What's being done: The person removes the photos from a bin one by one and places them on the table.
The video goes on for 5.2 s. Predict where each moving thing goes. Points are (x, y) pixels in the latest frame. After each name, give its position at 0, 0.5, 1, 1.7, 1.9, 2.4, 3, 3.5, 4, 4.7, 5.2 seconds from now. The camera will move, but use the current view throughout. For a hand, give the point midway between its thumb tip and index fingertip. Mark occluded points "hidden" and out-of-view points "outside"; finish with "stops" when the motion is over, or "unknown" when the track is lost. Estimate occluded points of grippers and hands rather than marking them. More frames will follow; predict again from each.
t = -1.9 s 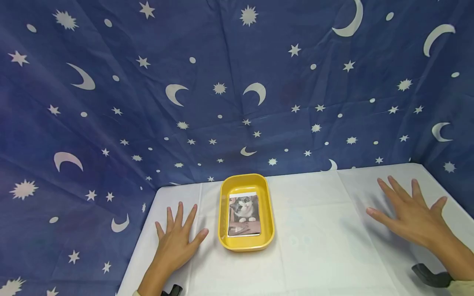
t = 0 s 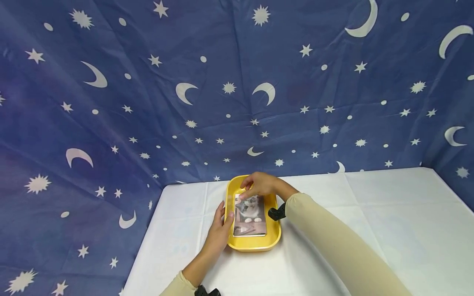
photo of a gray and white cat: (250, 216) (250, 217) (253, 224) (254, 225) (254, 226) (253, 226) (253, 226) (253, 225) (258, 208) (293, 198) (301, 202)
right hand: (240, 193) (241, 202) (244, 206) (245, 210) (246, 209) (245, 209) (249, 209) (247, 208) (263, 189) (293, 178) (298, 183)

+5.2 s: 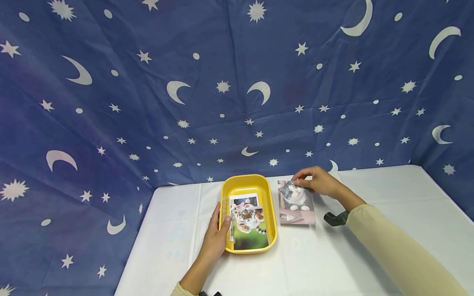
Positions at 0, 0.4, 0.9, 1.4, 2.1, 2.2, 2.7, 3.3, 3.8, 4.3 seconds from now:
right hand: (293, 182) (290, 186) (288, 186) (289, 185) (261, 181) (255, 184) (235, 202) (240, 215) stops

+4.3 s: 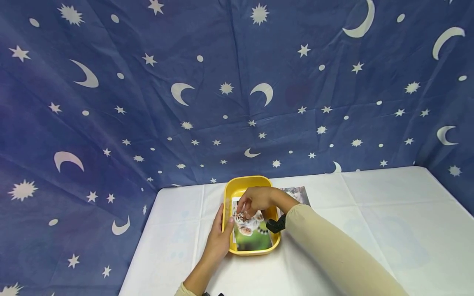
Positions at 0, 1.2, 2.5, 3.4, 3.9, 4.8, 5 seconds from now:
photo of a tiger cub: (253, 229) (288, 204) (306, 245) stops
right hand: (242, 216) (290, 187) (305, 226) (311, 222) (285, 201) (239, 210) (240, 212)

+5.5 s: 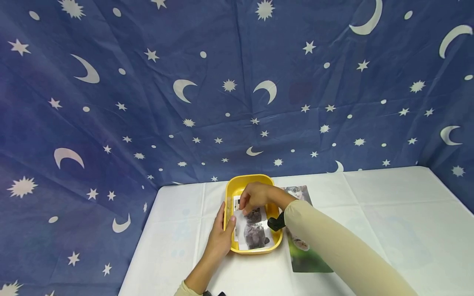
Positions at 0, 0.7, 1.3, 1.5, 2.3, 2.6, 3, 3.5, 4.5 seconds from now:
photo of a dark gray cat: (253, 227) (252, 223) (296, 202) (309, 200) (332, 199) stops
right hand: (242, 212) (248, 204) (289, 182) (301, 179) (325, 181) (324, 184) (325, 181) (329, 174) (243, 195)

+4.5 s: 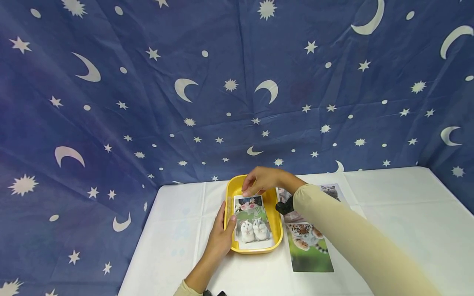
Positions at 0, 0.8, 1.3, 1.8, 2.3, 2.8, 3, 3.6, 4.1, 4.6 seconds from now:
photo of two white hamsters: (253, 228) (253, 229) (253, 230) (250, 226) (281, 206) (341, 223) (348, 230) (349, 245) stops
right hand: (243, 195) (245, 213) (245, 214) (246, 211) (279, 186) (336, 200) (343, 207) (345, 222) (348, 221) (342, 210)

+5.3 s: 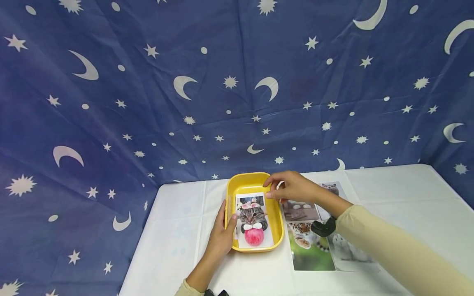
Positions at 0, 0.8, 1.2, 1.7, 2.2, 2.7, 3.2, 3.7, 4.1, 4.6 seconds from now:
photo of a tabby cat with pink yarn: (253, 226) (254, 226) (255, 226) (254, 228) (251, 221) (302, 202) (369, 213) (390, 234) (396, 240) (396, 242)
right hand: (264, 194) (243, 209) (244, 211) (244, 213) (249, 206) (299, 184) (362, 193) (384, 214) (389, 221) (391, 221)

